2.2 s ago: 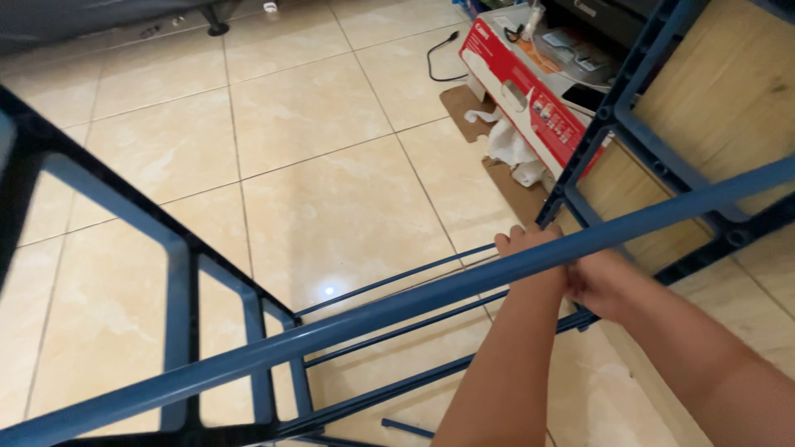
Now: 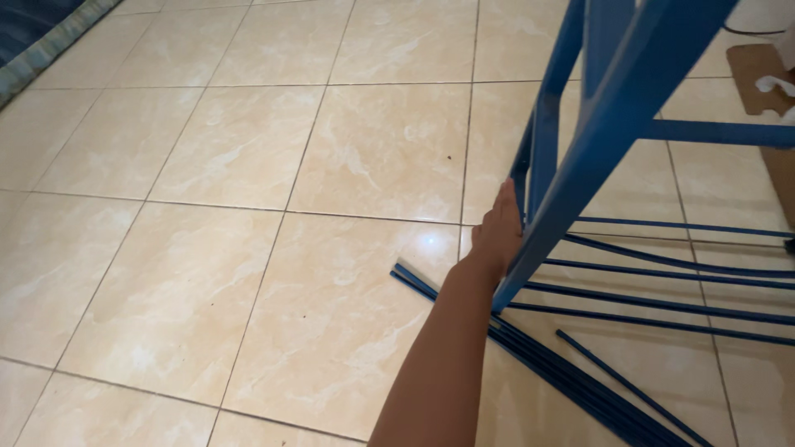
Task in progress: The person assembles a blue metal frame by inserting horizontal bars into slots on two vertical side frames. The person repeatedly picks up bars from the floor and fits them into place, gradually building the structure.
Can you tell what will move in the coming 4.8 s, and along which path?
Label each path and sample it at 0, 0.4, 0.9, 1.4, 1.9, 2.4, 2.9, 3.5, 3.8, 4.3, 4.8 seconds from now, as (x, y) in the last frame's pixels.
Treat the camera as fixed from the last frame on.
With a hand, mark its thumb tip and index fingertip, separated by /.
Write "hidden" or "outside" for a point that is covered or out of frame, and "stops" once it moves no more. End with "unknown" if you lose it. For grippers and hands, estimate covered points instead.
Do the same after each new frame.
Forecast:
thin blue metal rod: (683, 264) (694, 280) (677, 265) (673, 265) (669, 266) (664, 253) (661, 247) (751, 240) stops
thin blue metal rod: (665, 413) (665, 413) (665, 413) (665, 413) (665, 413) (665, 413) (665, 413) (665, 413) (665, 413) (665, 413) outside
blue arched side frame: (584, 124) (554, 140) (523, 101) (545, 85) (541, 88) (515, 88) (530, 81) (525, 104) stops
left hand: (522, 218)/(507, 178) (519, 222)/(503, 192) (526, 237)/(513, 209) (526, 233)/(516, 179) (526, 232)/(511, 183) (521, 232)/(502, 185) (522, 225)/(516, 227) (485, 287)/(479, 281) (670, 357)/(676, 341) (677, 409)/(687, 397) (628, 437)/(615, 386)
right hand: (788, 242)/outside outside outside outside outside outside outside outside/(790, 366) outside (703, 420)/(688, 402) (678, 418)/(670, 393)

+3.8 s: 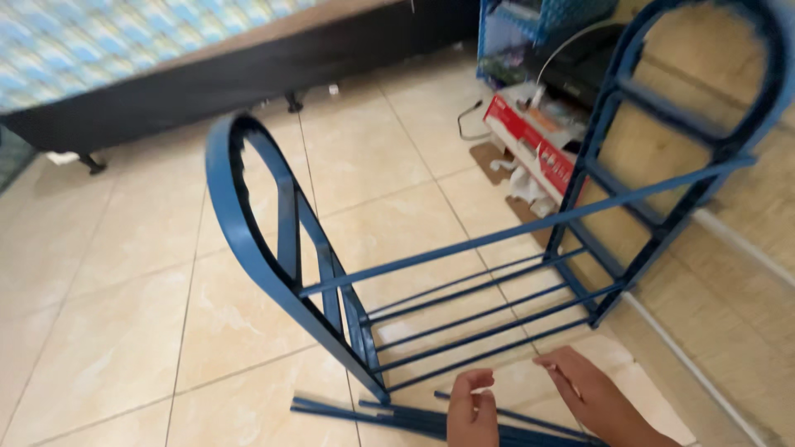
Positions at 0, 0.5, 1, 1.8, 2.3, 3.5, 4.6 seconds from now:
thin blue metal rod: (553, 426) (553, 426) (578, 438) (584, 386) (566, 383) (503, 339) (483, 307)
left hand: (482, 385)/(482, 371) (511, 421)/(515, 408) outside/(494, 425) (548, 427)/(522, 380) (556, 407)/(559, 396) (547, 289)/(535, 272) (530, 361)/(540, 344)
right hand: (555, 373)/(544, 363) (553, 420)/(539, 411) (532, 428)/(520, 411) (567, 389)/(558, 389) (571, 401)/(554, 381) (553, 246)/(543, 251) (531, 238)/(528, 241)

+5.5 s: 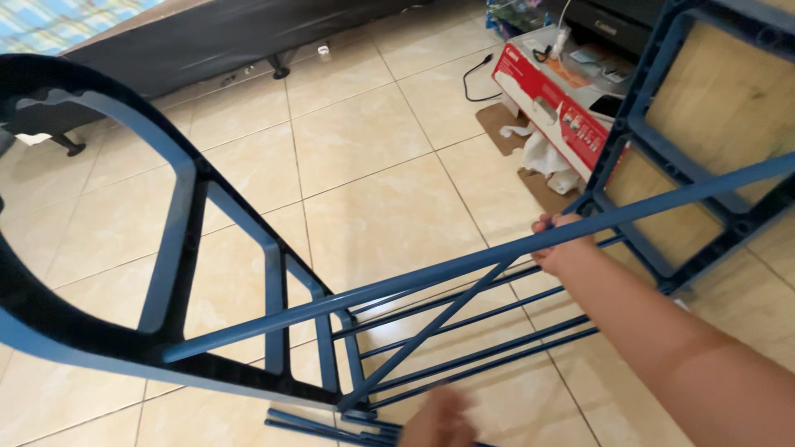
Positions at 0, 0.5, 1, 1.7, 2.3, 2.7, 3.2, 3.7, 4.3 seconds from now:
thin blue metal rod: (457, 304) (459, 266) (474, 247) (456, 244) (460, 244) (474, 237) (465, 243) (459, 237) hidden
blue arched side frame: (230, 286) (230, 286) (230, 286) (230, 286) (230, 286) (230, 286) (230, 286) (230, 286) (308, 262)
left hand: (460, 404)/(444, 375) (325, 332)/(349, 310) (331, 297)/(352, 291) (325, 284)/(343, 278) (336, 284)/(352, 283) (342, 281)/(357, 281) (346, 280)/(359, 280) (362, 328)/(371, 310) (326, 309)/(310, 292)
right hand: (554, 214)/(545, 217) (549, 203)/(547, 212) (531, 205)/(531, 210) (566, 199)/(564, 198) (559, 208)/(563, 198) (565, 201)/(560, 196) (504, 201)/(509, 192) (326, 288)/(324, 288) (327, 286)/(334, 285)

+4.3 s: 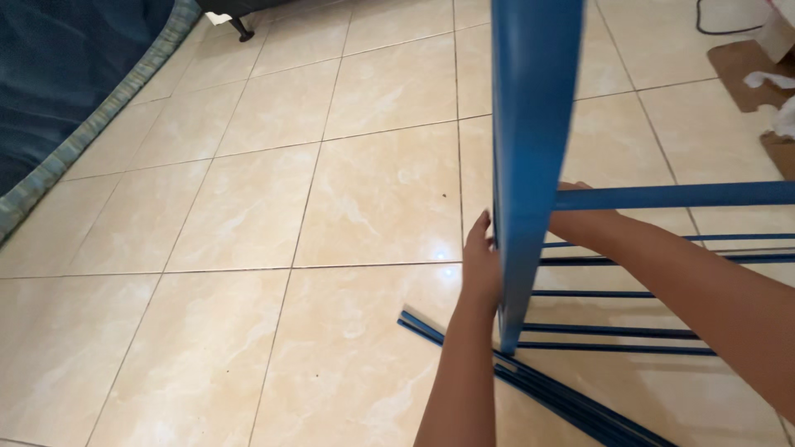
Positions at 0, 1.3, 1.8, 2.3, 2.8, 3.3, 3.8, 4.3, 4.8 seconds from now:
thin blue metal rod: hidden (710, 176) (713, 175) (714, 179) (707, 193) stops
blue arched side frame: (528, 174) (446, 161) (445, 166) (440, 167) (445, 170) (476, 152) (523, 184) stops
left hand: (505, 234)/(484, 213) (496, 246)/(485, 228) (501, 239)/(478, 214) (503, 237)/(480, 201) (503, 237)/(480, 213) (470, 267)/(461, 258) (716, 321)/(664, 281) outside/(770, 252) (742, 407)/(716, 380)
right hand: (516, 209)/(516, 211) (519, 201)/(523, 205) (521, 197)/(524, 202) (516, 198)/(520, 204) (505, 205)/(507, 205) (611, 258)/(601, 228) outside/(786, 255) outside outside/(773, 380)

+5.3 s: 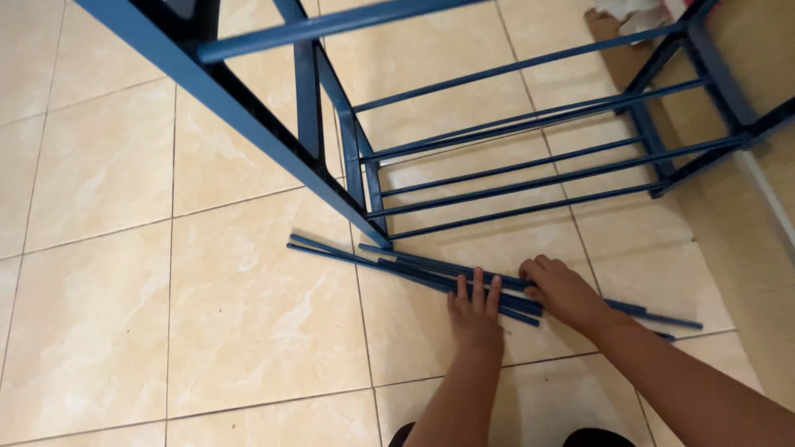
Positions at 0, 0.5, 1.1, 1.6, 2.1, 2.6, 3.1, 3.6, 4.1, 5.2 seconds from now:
thin blue metal rod: (503, 281) (518, 266) (626, 281) (630, 270) (529, 247) (513, 228) (588, 206) (588, 201) (553, 171) (543, 129)
left hand: (502, 324)/(496, 278) (515, 307)/(489, 268) (639, 306)/(637, 286) (630, 287)/(639, 264) (487, 239)/(489, 236) (473, 235)/(478, 231) (547, 199)/(560, 210) (554, 199)/(569, 205) (635, 141)/(636, 131) (646, 99)/(647, 99)
right hand: (528, 294)/(523, 279) (550, 274)/(540, 267) (568, 290)/(565, 283) (592, 259)/(570, 252) (598, 242)/(600, 218) (652, 174)/(650, 167) (772, 89)/(745, 96) (771, 81)/(741, 92) (766, 74)/(741, 86) outside/(781, 63)

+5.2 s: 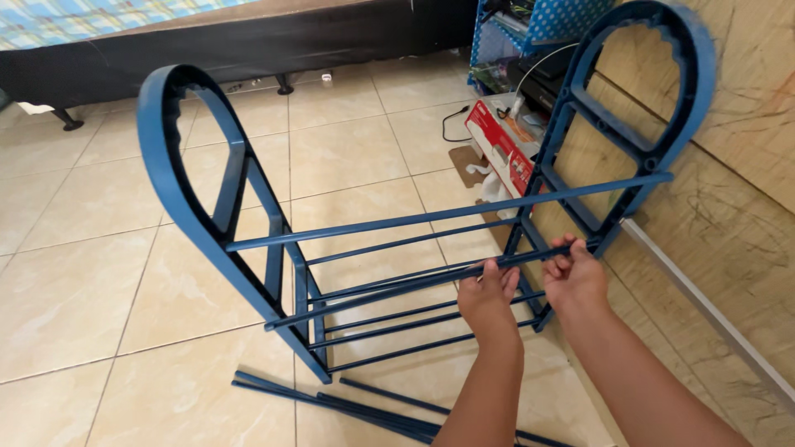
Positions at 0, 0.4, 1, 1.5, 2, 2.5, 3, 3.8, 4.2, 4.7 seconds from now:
thin blue metal rod: (437, 279) (438, 285) (460, 275) (417, 290) (407, 293) (395, 294) (420, 291) (464, 255) (457, 259) (432, 269)
blue arched side frame: (255, 230) (255, 230) (255, 230) (255, 230) (255, 230) (255, 230) (272, 232) (262, 226) (264, 222) (264, 233)
left hand: (489, 262)/(493, 262) (489, 263)/(492, 260) (333, 306)/(360, 298) (336, 304)/(345, 301) (274, 328)/(286, 327) (269, 353)/(234, 326) (286, 326)/(275, 296) (301, 318)/(283, 296) (302, 323)/(283, 298) (296, 323)/(277, 295)
right hand: (584, 241)/(570, 241) (587, 240)/(574, 242) (589, 235)/(567, 243) (400, 278)/(392, 283) (363, 295)/(357, 303) (339, 299)/(329, 309) (348, 308)/(336, 314) (341, 288)/(323, 292) (349, 287)/(331, 290) (348, 285)/(332, 290)

